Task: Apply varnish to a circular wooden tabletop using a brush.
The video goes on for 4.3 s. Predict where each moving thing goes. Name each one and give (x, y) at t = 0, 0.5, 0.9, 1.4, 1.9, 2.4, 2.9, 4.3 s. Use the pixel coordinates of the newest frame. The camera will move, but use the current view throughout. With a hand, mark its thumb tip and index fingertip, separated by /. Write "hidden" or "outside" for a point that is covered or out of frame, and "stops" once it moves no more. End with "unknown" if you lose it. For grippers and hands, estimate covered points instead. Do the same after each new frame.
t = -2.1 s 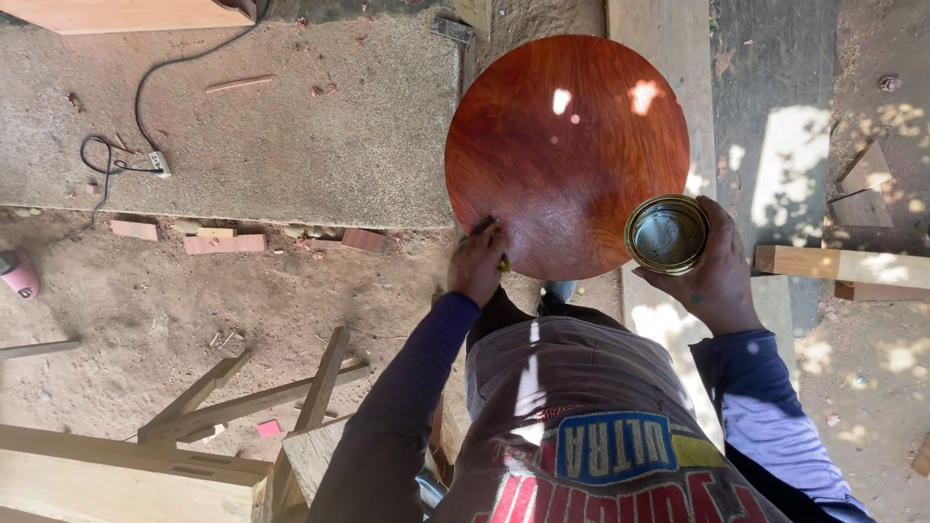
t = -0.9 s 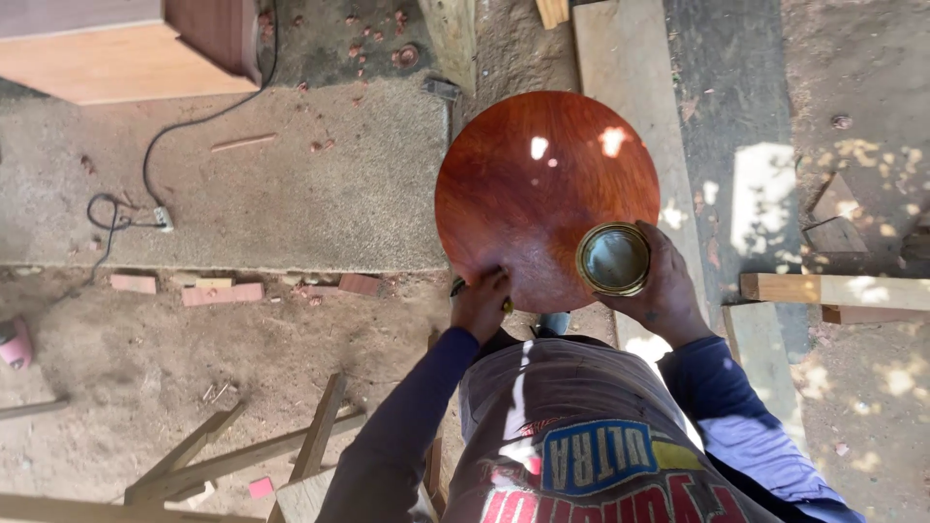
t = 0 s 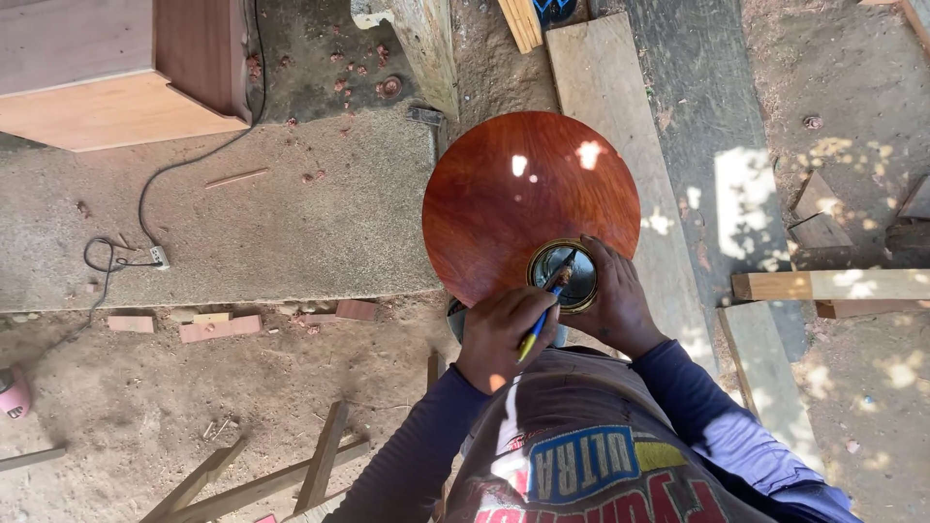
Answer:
paintbrush with blue and yellow handle: (548, 302) (551, 304) (549, 301) (547, 300) (546, 301) (548, 302) (548, 303) (484, 293)
open varnish tin: (564, 275) (555, 286) (553, 289) (551, 291) (552, 294) (553, 294) (553, 295) (631, 278)
left hand: (555, 313)/(550, 296) (559, 301)/(555, 285) (552, 296)/(549, 285) (552, 299)/(546, 287) (552, 297)/(544, 285) (553, 298)/(544, 287) (552, 298)/(544, 289) (492, 289)/(487, 287)
right hand: (555, 317)/(588, 239) (550, 322)/(575, 248) (547, 323)/(568, 251) (546, 328)/(565, 253) (544, 332)/(563, 254) (545, 332)/(563, 257) (546, 332)/(563, 257) (611, 313)/(658, 248)

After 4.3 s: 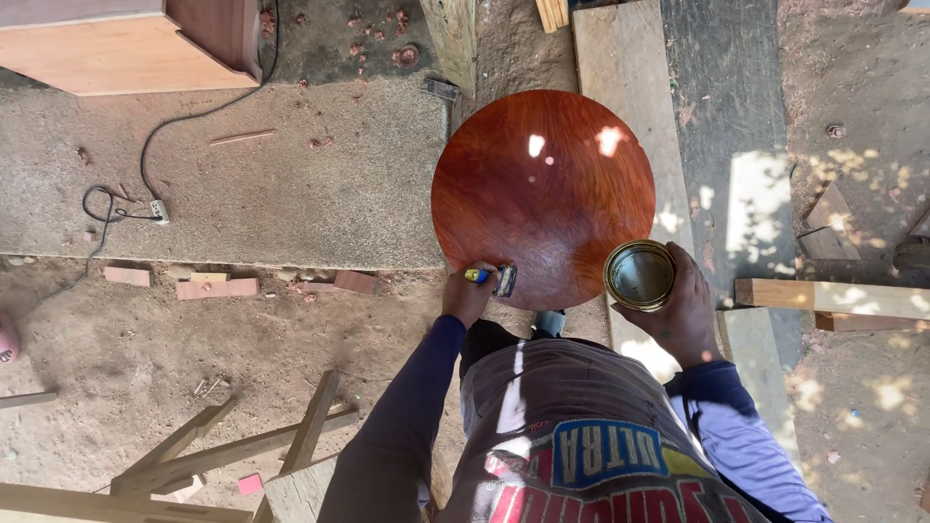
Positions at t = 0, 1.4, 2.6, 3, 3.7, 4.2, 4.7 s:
paintbrush with blue and yellow handle: (490, 278) (494, 283) (462, 185) (505, 250) (475, 175) (494, 224) (471, 173)
open varnish tin: (641, 275) (654, 269) (637, 287) (633, 292) (628, 286) stops
left hand: (498, 274)/(493, 272) (505, 283)/(500, 279) (471, 187)/(465, 186) (506, 248)/(504, 249) (480, 173)/(475, 173) (500, 229)/(496, 226) (477, 179)/(472, 179)
right hand: (617, 309)/(673, 246) (630, 304)/(687, 240) (603, 312)/(680, 268) (597, 313)/(677, 276) (592, 306)/(672, 271) stops

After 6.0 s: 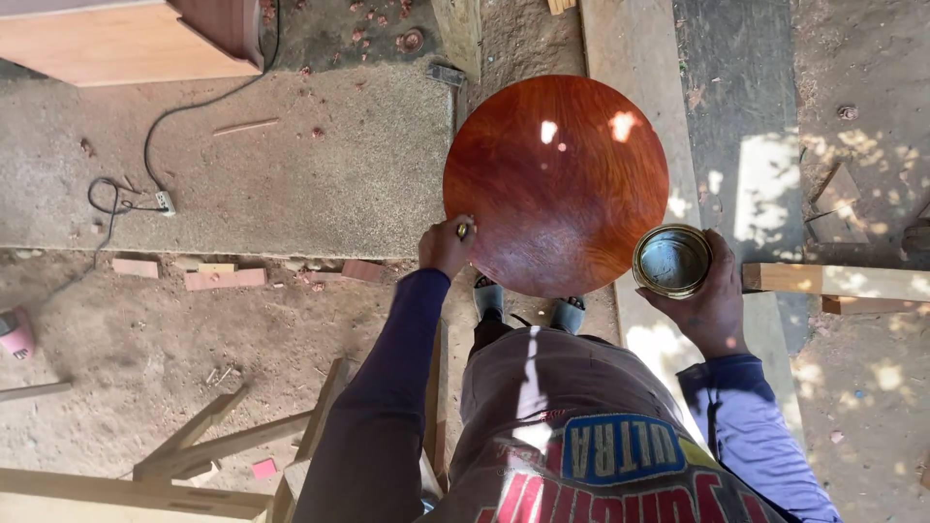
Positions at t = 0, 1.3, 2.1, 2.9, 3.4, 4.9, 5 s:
paintbrush with blue and yellow handle: (464, 230) (526, 265) (521, 277) (498, 261) (491, 232) (509, 233) (515, 227)
open varnish tin: (673, 260) (687, 257) (684, 256) (683, 260) (681, 259) (665, 275) (663, 276)
left hand: (476, 230)/(472, 224) (540, 267)/(532, 253) (527, 278)/(523, 264) (513, 263)/(510, 255) (493, 232)/(485, 212) (514, 237)/(517, 229) (520, 234)/(524, 225)
right hand: (643, 292)/(713, 235) (660, 292)/(723, 228) (660, 291)/(718, 225) (658, 295)/(715, 229) (656, 295)/(715, 228) (628, 302)/(711, 257) (627, 303)/(710, 259)

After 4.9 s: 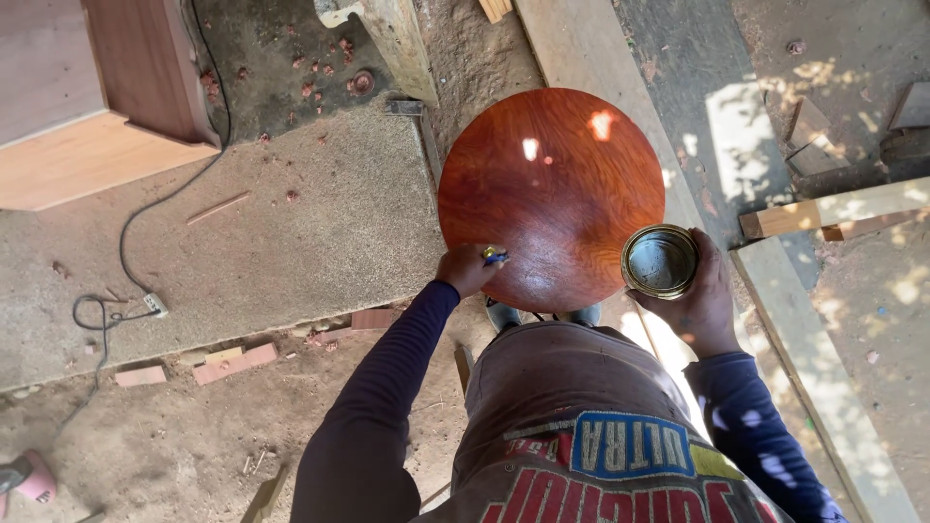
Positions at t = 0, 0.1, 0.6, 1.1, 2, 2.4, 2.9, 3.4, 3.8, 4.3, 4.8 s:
paintbrush with blue and yellow handle: (496, 257) (499, 250) (456, 148) (545, 218) (502, 132) (559, 188) (557, 184) (549, 140) (634, 220) (558, 101) (634, 188)
open varnish tin: (660, 261) (659, 263) (675, 276) (677, 278) (688, 265) (702, 240) (707, 238) (705, 246) (706, 244) stops
left hand: (502, 260)/(501, 250) (506, 255)/(507, 245) (460, 150)/(459, 140) (537, 221)/(546, 211) (516, 139)/(510, 131) (552, 186)/(556, 179) (572, 191)/(562, 190) (539, 141)/(540, 132) (635, 224)/(637, 214) (569, 102)/(562, 112) (631, 185)/(634, 181)
right hand: (633, 296)/(698, 233) (632, 298)/(698, 235) (638, 305)/(716, 255) (640, 306)/(715, 257) (660, 299)/(722, 233) (678, 278)/(734, 204) (681, 274)/(740, 204) (674, 279)/(743, 215) (673, 274)/(748, 216) (675, 275)/(744, 214) (680, 273)/(755, 215)

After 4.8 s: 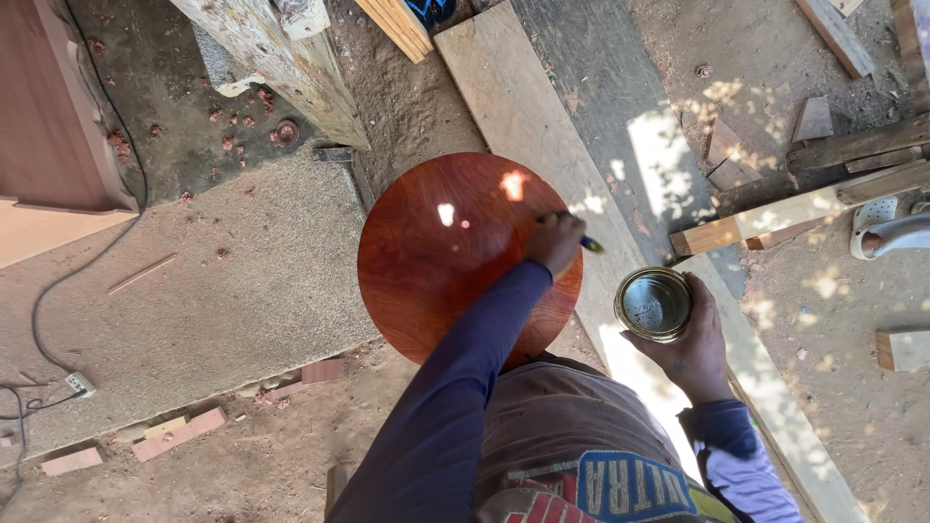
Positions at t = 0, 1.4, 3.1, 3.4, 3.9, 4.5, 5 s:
paintbrush with blue and yellow handle: (578, 237) (557, 340) hidden outside (590, 406) (586, 404) (545, 377)
open varnish tin: (654, 304) (647, 311) (636, 331) (631, 335) (650, 346) (602, 346) (559, 346)
left hand: (575, 235)/(578, 229) (566, 354)/(562, 347) outside outside (640, 404)/(624, 391) (615, 416)/(606, 386) (567, 386)/(557, 360)
right hand: (627, 334)/(690, 276) (619, 343)/(680, 283) (607, 362)/(674, 308) (603, 365)/(675, 311) (618, 376)/(695, 324) (578, 385)/(642, 318) (541, 383)/(583, 314)

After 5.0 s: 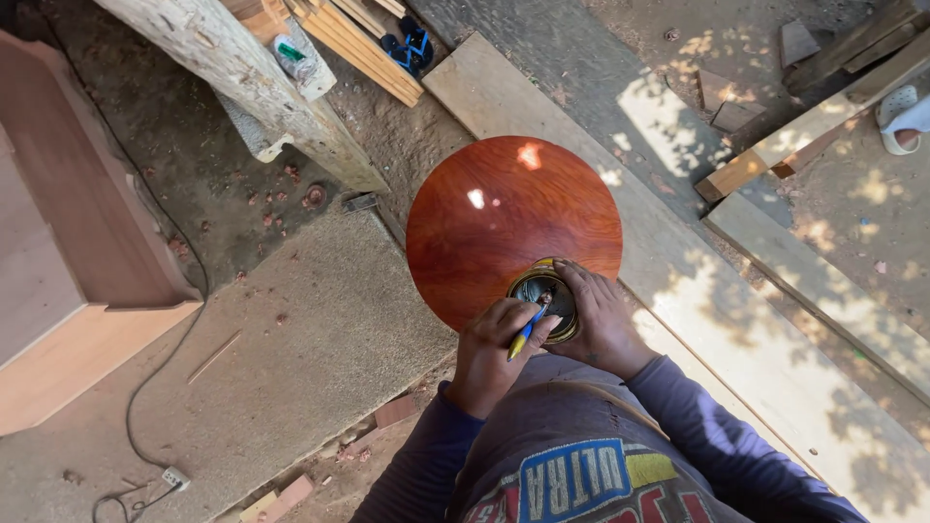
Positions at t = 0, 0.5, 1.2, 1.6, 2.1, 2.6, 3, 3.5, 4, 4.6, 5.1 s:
paintbrush with blue and yellow handle: (530, 324) (522, 335) (548, 326) (557, 321) (560, 323) (474, 341) (543, 326) (486, 349) (489, 348) (568, 333) (478, 350)
open varnish tin: (546, 302) (531, 322) (546, 308) (555, 308) (553, 303) (597, 264) (612, 238) (602, 238) (605, 231) stops
left hand: (551, 327)/(538, 306) (537, 328)/(526, 312) (554, 314)/(541, 297) (562, 311)/(548, 296) (568, 312)/(557, 298) (474, 335)/(474, 331) (544, 319)/(539, 317) (497, 341)/(488, 337) (496, 343)/(486, 340) (574, 336)/(565, 324) (485, 345)/(477, 339)
right hand: (540, 343)/(558, 265) (530, 359)/(532, 283) (561, 348)/(540, 270) (570, 344)/(545, 271) (572, 337)/(546, 264) (605, 299)/(598, 224) (612, 275)/(615, 200) (605, 276)/(606, 200) (606, 271)/(610, 193) stops

